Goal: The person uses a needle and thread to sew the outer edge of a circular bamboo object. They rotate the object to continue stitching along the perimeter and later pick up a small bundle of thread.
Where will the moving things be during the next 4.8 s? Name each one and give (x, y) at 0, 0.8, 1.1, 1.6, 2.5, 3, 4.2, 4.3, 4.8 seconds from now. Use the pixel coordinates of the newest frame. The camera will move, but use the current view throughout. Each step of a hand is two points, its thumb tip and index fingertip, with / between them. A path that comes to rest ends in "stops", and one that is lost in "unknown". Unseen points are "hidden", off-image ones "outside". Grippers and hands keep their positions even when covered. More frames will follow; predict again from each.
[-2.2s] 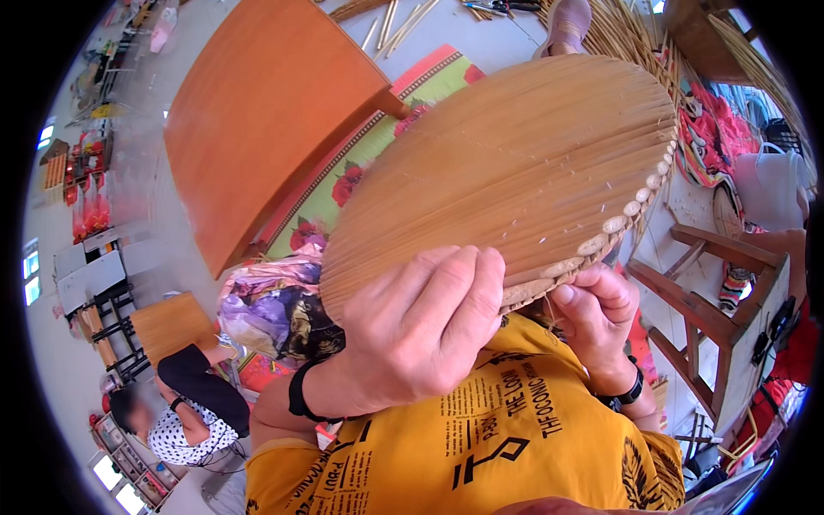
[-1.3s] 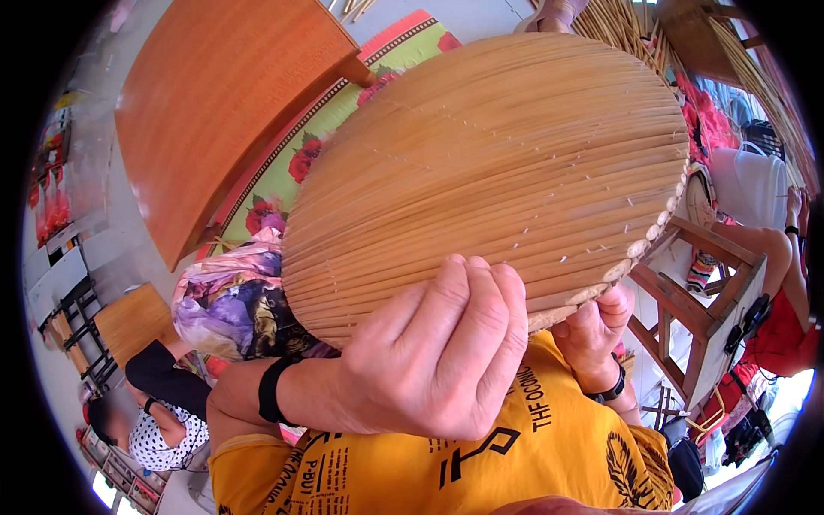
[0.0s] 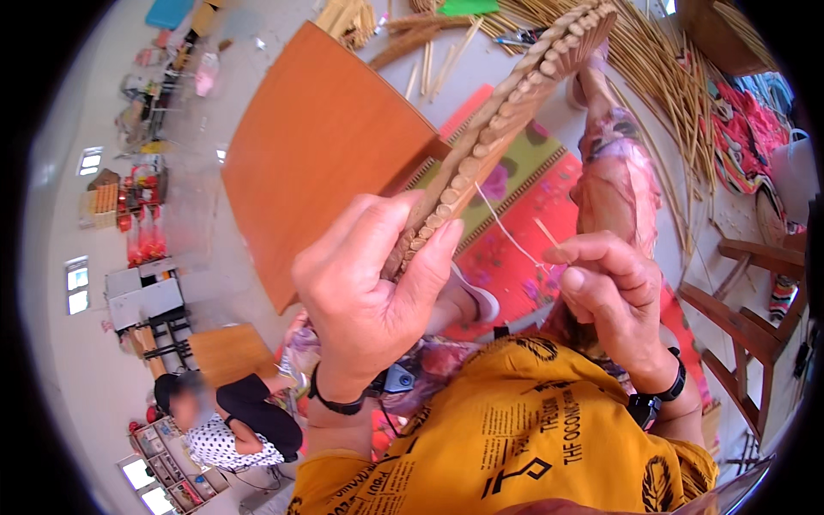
round bamboo tray: (496, 135) (495, 112) (494, 113) (499, 116) (532, 230) stops
needle with white thread: (543, 233) (489, 212) (488, 213) (491, 213) hidden hidden hidden hidden hidden
left hand: (447, 227)/(428, 203) (432, 219)/(418, 194) (433, 221)/(420, 195) (439, 226)/(422, 202) (543, 338)/(537, 300) (554, 338)/(538, 301) (564, 340)/(549, 304) (560, 339)/(547, 306) (558, 335)/(554, 306)
right hand: (571, 270)/(552, 254) (513, 245)/(497, 228) (514, 246)/(496, 229) (517, 244)/(499, 230) (611, 334)/(604, 337) (615, 331)/(601, 335) (624, 344)/(611, 330) stops

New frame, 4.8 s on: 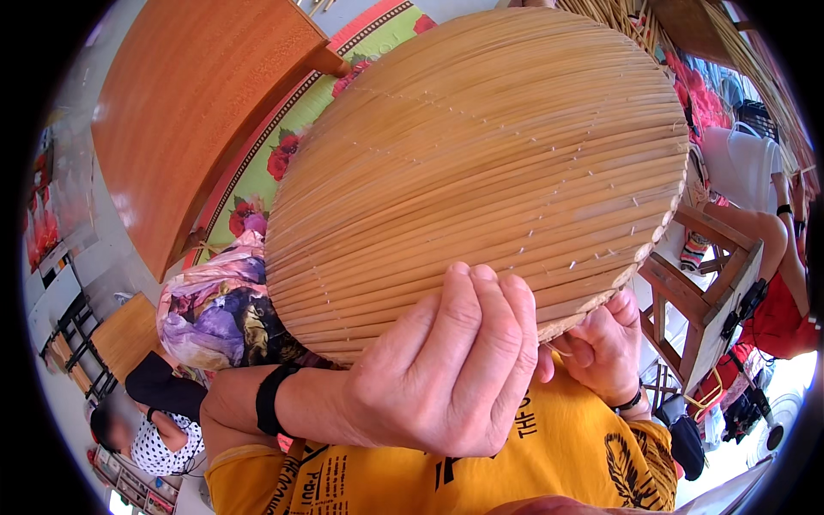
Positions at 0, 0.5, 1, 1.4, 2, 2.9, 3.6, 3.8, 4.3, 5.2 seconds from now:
round bamboo tray: (476, 178) (476, 182) (468, 191) (465, 199) (462, 197) hidden (460, 208) (445, 207) (416, 53) (268, 79)
needle with white thread: hidden (530, 239) (546, 259) (562, 178) (568, 143) (577, 254) (542, 234) (527, 228) (354, 6) hidden
left hand: (514, 323)/(506, 282) (507, 311)/(509, 278) (497, 307)/(512, 282) (506, 315)/(520, 297) (495, 314)/(505, 294) unknown
right hand: (577, 311)/(560, 299) (596, 290)/(571, 262) (576, 264)/(579, 242) (546, 95)/(558, 136) outside/(562, 4) (619, 269)/(615, 268) (599, 279)/(611, 255) (581, 261)/(590, 243) outside outside

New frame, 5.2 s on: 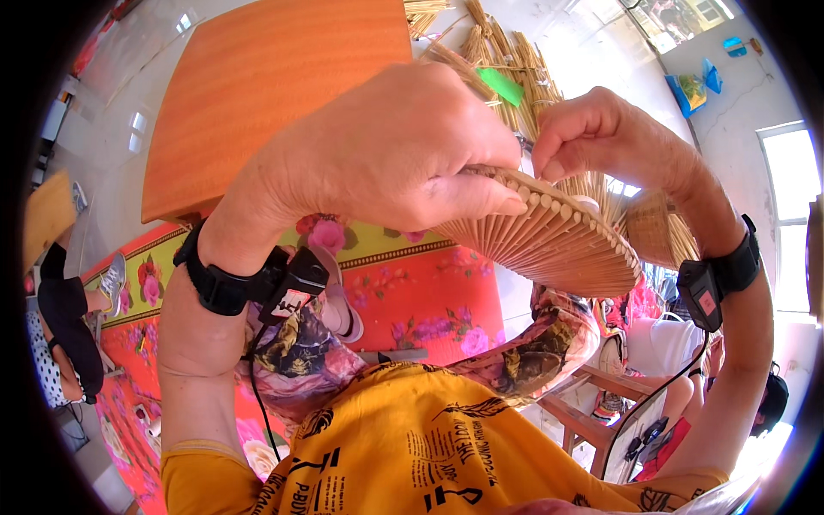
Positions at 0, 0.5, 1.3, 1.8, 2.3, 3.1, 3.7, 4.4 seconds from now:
round bamboo tray: (541, 232) (542, 231) (530, 241) (598, 218) (571, 236) (555, 249) (505, 265) (505, 265)
needle with white thread: hidden hidden hidden (570, 245) (513, 325) (509, 350) (520, 395) (512, 318)
left hand: (499, 204)/(500, 176) (497, 186)/(502, 161) (504, 189)/(497, 164) (582, 228)/(576, 205) (576, 290)/(572, 277) (565, 311)/(574, 290) (527, 386)/(551, 360) (504, 351)/(497, 354)
right hand: (549, 170)/(543, 173) (550, 171)/(541, 178) (520, 225)/(494, 97) (569, 264)/(558, 256) (509, 359)/(509, 364) (519, 384)/(519, 388) (497, 437)/(507, 428) (445, 395)/(446, 394)

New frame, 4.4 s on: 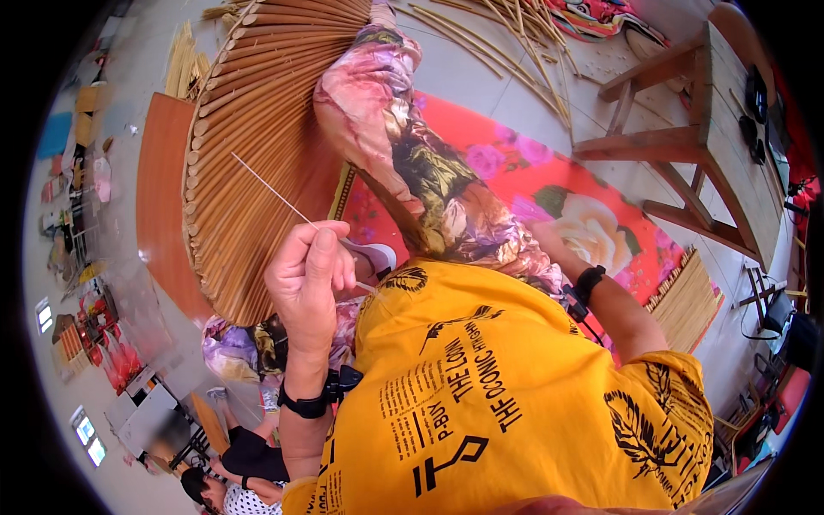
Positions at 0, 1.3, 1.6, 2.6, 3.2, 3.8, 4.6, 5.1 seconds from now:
green and yellow thread snips: hidden (320, 410) (320, 410) (320, 410) (320, 410) (298, 411) (248, 410) (419, 226)
left hand: (322, 233)/(341, 231) (369, 359)/(376, 355) (426, 333)/(427, 332) (344, 371)/(338, 376) (332, 391)/(330, 401) (325, 418)/(322, 422) (258, 407)/(264, 406) (409, 260)/(401, 246)
right hand: (522, 234)/(523, 231) (529, 127)/(528, 122) (519, 117)/(517, 112) (496, 112)/(492, 106) (492, 108)/(487, 102) (508, 124)/(503, 118) (499, 166)/(493, 166) (463, 214)/(444, 200)

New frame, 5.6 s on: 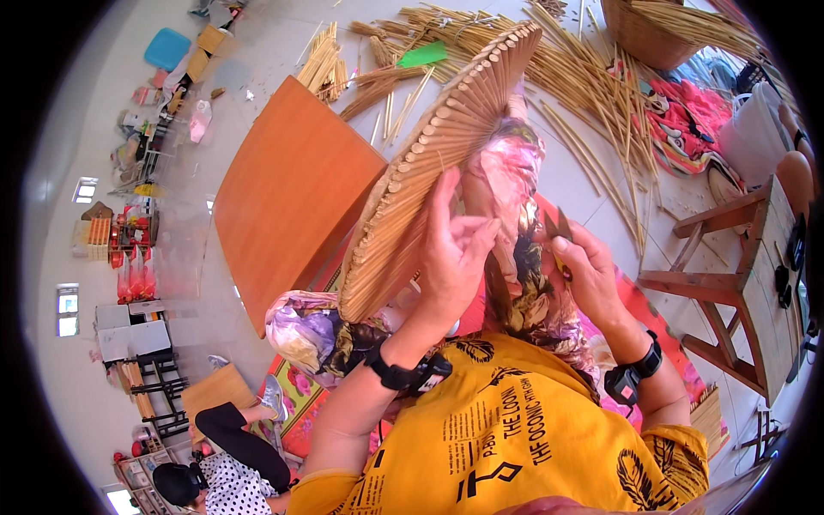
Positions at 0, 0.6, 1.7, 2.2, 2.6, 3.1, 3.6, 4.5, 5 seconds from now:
round bamboo tray: (427, 170) (427, 170) (427, 170) (427, 170) (427, 170) (427, 170) (427, 170) (427, 170) (332, 169)
needle with white thread: hidden (457, 183) (478, 214) (507, 260) (491, 281) (497, 305) (500, 337) (530, 345) hidden
green and yellow thread snips: (560, 239) (501, 173) (491, 179) (503, 184) hidden hidden hidden hidden hidden
left hand: (487, 213)/(462, 181) (475, 231)/(468, 214) (489, 252)/(497, 236) (503, 278)/(518, 263) (492, 308)/(500, 296) (511, 333)/(524, 325) (488, 280)/(508, 273) (437, 304)/(407, 270) (259, 204)/(267, 196)
right hand: (560, 238)/(538, 242) (469, 195)/(477, 179) (490, 155)/(494, 201) (500, 160)/(511, 200) (572, 253)/(577, 263) (574, 231)/(571, 220) (530, 321)/(502, 314) (556, 274)/(538, 288) (488, 310)/(484, 325)

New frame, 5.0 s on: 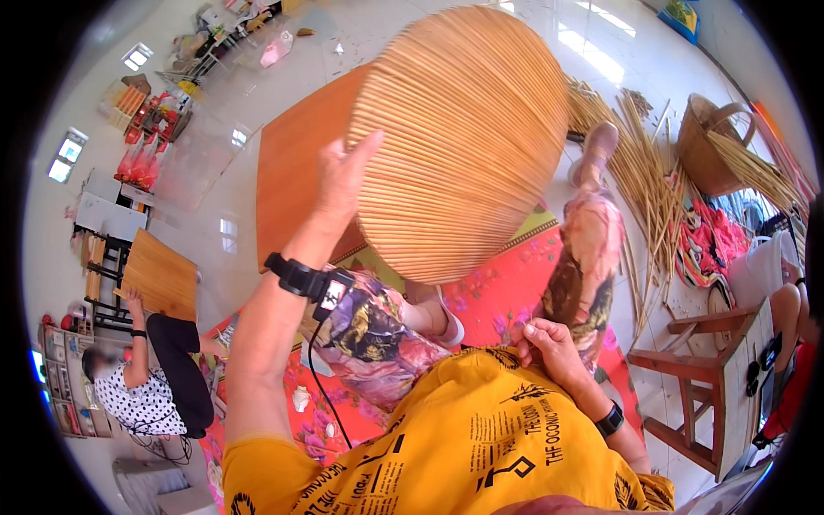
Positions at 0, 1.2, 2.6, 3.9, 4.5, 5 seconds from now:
round bamboo tray: (457, 144) (375, 181) (363, 178) stops
left hand: (377, 135)/(379, 133) (306, 249)/(321, 246) (468, 334)/(479, 318) (353, 304)/(360, 313) (379, 301)/(384, 304) (390, 309)/(391, 322)
right hand: (526, 328)/(516, 340) (468, 198)/(462, 205) (483, 285)/(470, 307) (513, 246)/(470, 290) (411, 153)/(378, 179) (390, 150)/(377, 173)

